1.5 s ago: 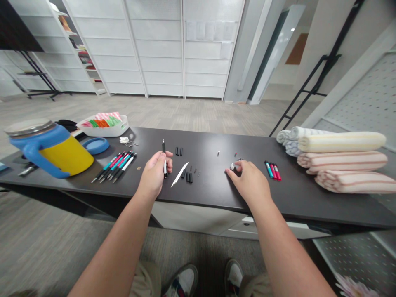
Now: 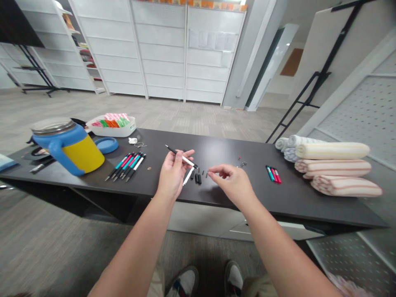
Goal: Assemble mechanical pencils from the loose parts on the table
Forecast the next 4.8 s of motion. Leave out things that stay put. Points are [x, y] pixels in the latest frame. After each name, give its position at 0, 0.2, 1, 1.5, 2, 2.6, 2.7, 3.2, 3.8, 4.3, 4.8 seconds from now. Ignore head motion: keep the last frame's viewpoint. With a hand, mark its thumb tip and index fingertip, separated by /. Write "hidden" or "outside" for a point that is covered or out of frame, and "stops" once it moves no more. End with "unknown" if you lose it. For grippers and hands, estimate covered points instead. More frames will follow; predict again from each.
white and black mechanical pencil: [183, 158] [195, 162] [197, 163] [196, 163] [197, 163] [196, 163] [196, 162] [196, 163] [193, 168] [201, 172] [200, 170]
left hand: [182, 152]/[182, 155] [195, 159]/[194, 158] [200, 160]/[196, 159] [197, 159]/[194, 159] [198, 159]/[195, 159] [197, 159]/[194, 159] [197, 159]/[194, 159] [198, 159]/[195, 159] [195, 159]/[199, 159] [207, 165]/[209, 168] [207, 172]/[209, 167]
right hand: [210, 172]/[209, 171] [212, 178]/[211, 178] [215, 175]/[212, 175] [213, 177]/[209, 178] [213, 177]/[209, 181] [212, 176]/[211, 181] [212, 176]/[210, 182] [212, 177]/[209, 185] [245, 166]/[243, 162] [243, 168]/[244, 166] [241, 166]/[240, 166]

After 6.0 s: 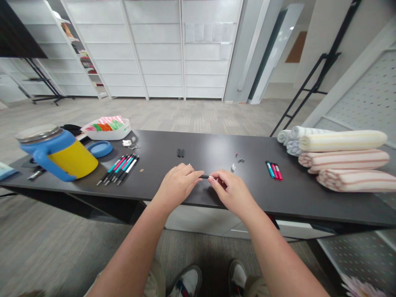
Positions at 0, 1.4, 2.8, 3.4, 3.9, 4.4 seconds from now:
white and black mechanical pencil: [202, 176] [204, 180] [167, 159] [149, 163] [143, 165] [137, 167]
left hand: [200, 181]/[203, 174] [202, 184]/[204, 179] [163, 169]/[171, 163] [140, 175]/[147, 170] [151, 172]/[153, 169] [159, 177]/[158, 183]
right hand: [211, 179]/[210, 183] [212, 183]/[212, 193] [207, 193]/[210, 193] [242, 176]/[242, 180] [281, 174]/[279, 171] [272, 175]/[275, 174]

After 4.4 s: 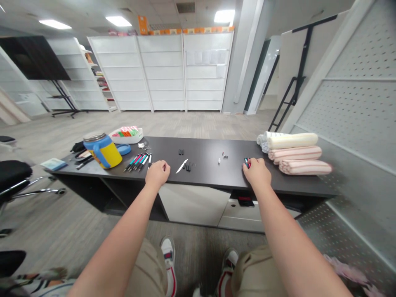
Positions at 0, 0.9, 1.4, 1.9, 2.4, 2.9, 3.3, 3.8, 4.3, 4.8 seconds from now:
teal pencil barrel: [246, 162] [242, 162] [244, 160] [239, 157] [200, 174] [168, 159] [171, 159] [174, 166] stops
left hand: [167, 165]/[166, 170] [171, 172]/[175, 170] unknown
right hand: [245, 164]/[249, 164] [244, 164]/[248, 166] [245, 164]/[248, 167] [241, 163]/[244, 165] [199, 174]/[198, 172] [215, 168]/[217, 174] [218, 166]/[219, 172] [215, 168]/[217, 175] stops

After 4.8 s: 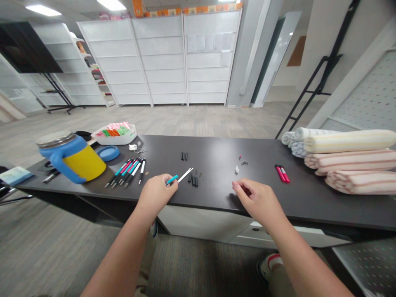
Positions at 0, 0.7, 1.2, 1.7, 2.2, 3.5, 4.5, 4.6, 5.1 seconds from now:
teal pencil barrel: [172, 179] [168, 175] [207, 201] [191, 173] [187, 176] [216, 178] [177, 166] [179, 167] [208, 184]
thin white lead tube: [184, 176] [181, 169] [216, 195] [224, 185] [226, 185] [229, 177] [179, 151] [182, 153] [222, 179]
left hand: [176, 182]/[174, 186] [173, 175]/[172, 179] [203, 199]/[206, 199] [195, 177]/[199, 182] [190, 173]/[196, 178] [211, 181]/[212, 180] [190, 165]/[188, 168] [192, 166]/[190, 169] [207, 185]/[211, 185]
right hand: [234, 185]/[239, 195] [233, 186]/[238, 196] [227, 196]/[224, 196] [234, 187]/[234, 189] [238, 171]/[240, 172] [247, 174]/[244, 171] [244, 173]/[244, 173] [241, 175]/[240, 175] [219, 193]/[218, 190]

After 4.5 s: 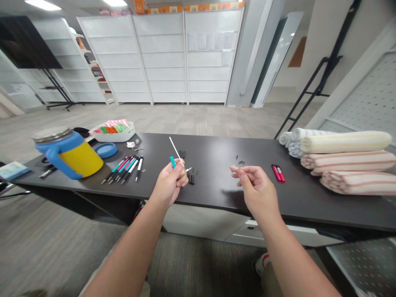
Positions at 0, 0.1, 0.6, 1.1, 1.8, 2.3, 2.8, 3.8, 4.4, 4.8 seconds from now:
teal pencil barrel: [173, 163] [175, 164] [204, 182] [204, 185] [203, 186] [206, 180] [205, 179] [210, 185] [197, 174] [162, 159]
thin white lead tube: [176, 149] [179, 151] [219, 177] [222, 181] [219, 189] [222, 170] [216, 175] [221, 184] [204, 170] [162, 150]
left hand: [186, 163]/[185, 166] [188, 164]/[186, 167] [202, 183]/[206, 183] [202, 186]/[208, 185] [200, 188]/[207, 182] [206, 185]/[210, 184] [205, 185]/[209, 186] [207, 189]/[211, 190] [198, 179]/[202, 179] [166, 161]/[169, 167]
right hand: [239, 171]/[239, 172] [236, 173]/[236, 174] [214, 190]/[212, 188] [213, 191]/[209, 188] [217, 188]/[208, 185] [224, 193]/[221, 167] [216, 196]/[208, 185] [213, 188]/[214, 184] [215, 186]/[216, 182] [213, 188]/[212, 187]

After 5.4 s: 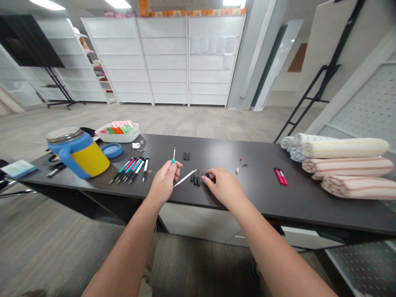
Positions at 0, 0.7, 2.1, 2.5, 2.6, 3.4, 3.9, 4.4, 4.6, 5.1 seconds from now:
teal pencil barrel: [173, 163] [181, 170] [172, 165] [167, 164] [169, 165] [196, 180] [196, 180] [202, 184] stops
thin white lead tube: [174, 153] [186, 165] [174, 158] [168, 157] [170, 157] [203, 179] [204, 180] hidden hidden hidden
black pencil grip: [189, 157] [189, 157] [189, 157] [189, 156] [191, 158] [217, 178] [215, 180] [211, 183] stops
small metal spring: [204, 175] [203, 171] [175, 156] [168, 155] [171, 155] [205, 179] [206, 180] hidden hidden hidden
left hand: [176, 164]/[181, 169] [182, 173]/[186, 177] [174, 167]/[180, 172] [169, 166]/[178, 171] [170, 167]/[178, 171] [194, 184]/[196, 182] [194, 184]/[196, 182] [199, 188]/[203, 185] [199, 188]/[203, 185] [200, 188]/[202, 188]
right hand: [205, 178]/[206, 176] [204, 164]/[204, 170] [192, 156]/[193, 153] [190, 157]/[191, 156] [193, 159]/[194, 161] [217, 182]/[217, 179] [216, 184]/[215, 181] [212, 186]/[209, 185] [212, 187]/[209, 185] [209, 188]/[207, 187]

